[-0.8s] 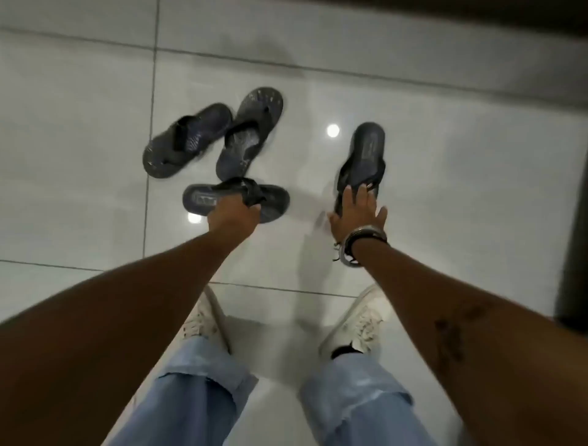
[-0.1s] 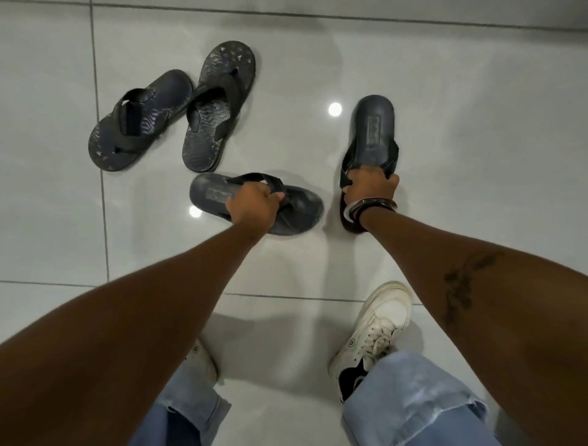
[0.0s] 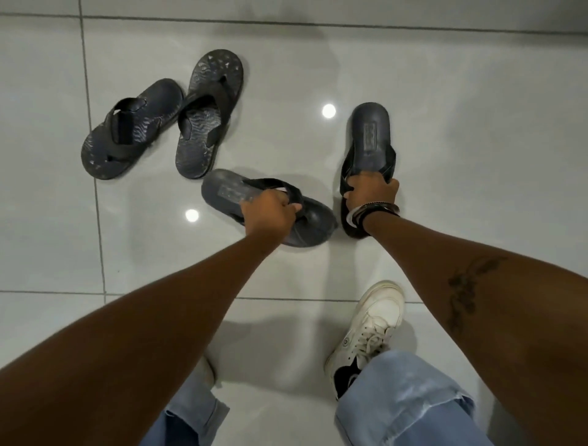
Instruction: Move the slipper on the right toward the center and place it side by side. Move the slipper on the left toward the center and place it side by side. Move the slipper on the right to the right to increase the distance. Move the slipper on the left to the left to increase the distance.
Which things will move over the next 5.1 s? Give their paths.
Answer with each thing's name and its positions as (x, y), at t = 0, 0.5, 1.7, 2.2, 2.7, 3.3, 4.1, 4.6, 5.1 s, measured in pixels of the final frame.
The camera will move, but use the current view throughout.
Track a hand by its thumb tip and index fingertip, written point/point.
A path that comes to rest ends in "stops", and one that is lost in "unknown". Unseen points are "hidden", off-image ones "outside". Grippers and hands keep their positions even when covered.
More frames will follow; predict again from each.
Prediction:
plain black flip-flop: (268, 208) (347, 173) (323, 171) (323, 171) (323, 171) (344, 173) (383, 131) (383, 107) (382, 105)
plain black flip-flop: (367, 169) (401, 174) (353, 169) (353, 169) (353, 169) (397, 174) (436, 132) (440, 113) (434, 116)
patterned dark flip-flop: (131, 129) (131, 129) (128, 125) (126, 154) (150, 163) (153, 167) stops
patterned dark flip-flop: (210, 113) (210, 113) (208, 113) (229, 135) (215, 172) stops
left hand: (298, 203)/(290, 216) (353, 195)/(347, 196) (128, 149)/(136, 135) (138, 163)/(141, 162) (169, 178)/(164, 180) (302, 147)/(290, 118) (314, 157)/(294, 125) (317, 153)/(295, 125) (248, 143)/(218, 123)
right hand: (355, 189)/(352, 189) (387, 194)/(381, 193) (222, 138)/(215, 133) (212, 151)/(214, 147) (187, 168)/(192, 170) (367, 175)/(386, 176) (414, 126)/(421, 127) (423, 99)/(425, 101) (281, 164)/(295, 135)

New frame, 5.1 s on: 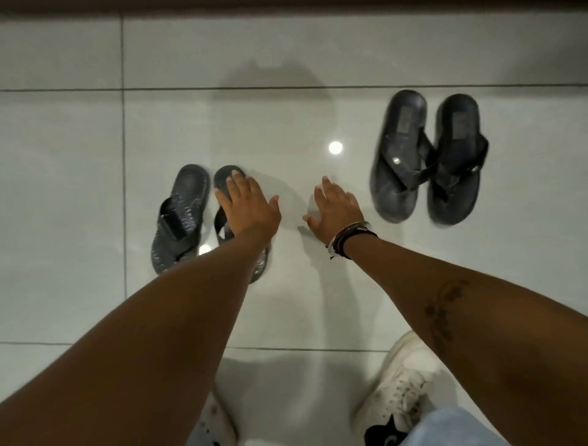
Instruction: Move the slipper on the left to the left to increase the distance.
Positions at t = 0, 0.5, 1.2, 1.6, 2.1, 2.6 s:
patterned dark flip-flop: (180, 221) (181, 222) (143, 207) (80, 152) (98, 151) (96, 149)
patterned dark flip-flop: (241, 224) (241, 224) (195, 210) (126, 166) (144, 156) (140, 155)
left hand: (273, 196)/(246, 178) (211, 225)/(202, 229) (172, 209)/(166, 207) (107, 146)/(88, 147) (121, 144)/(108, 148) (116, 137)/(101, 147)
right hand: (306, 214)/(318, 186) (273, 233)/(283, 206) (266, 234)/(280, 204) (265, 241)/(276, 203) (261, 237)/(279, 205) (255, 241)/(278, 206)

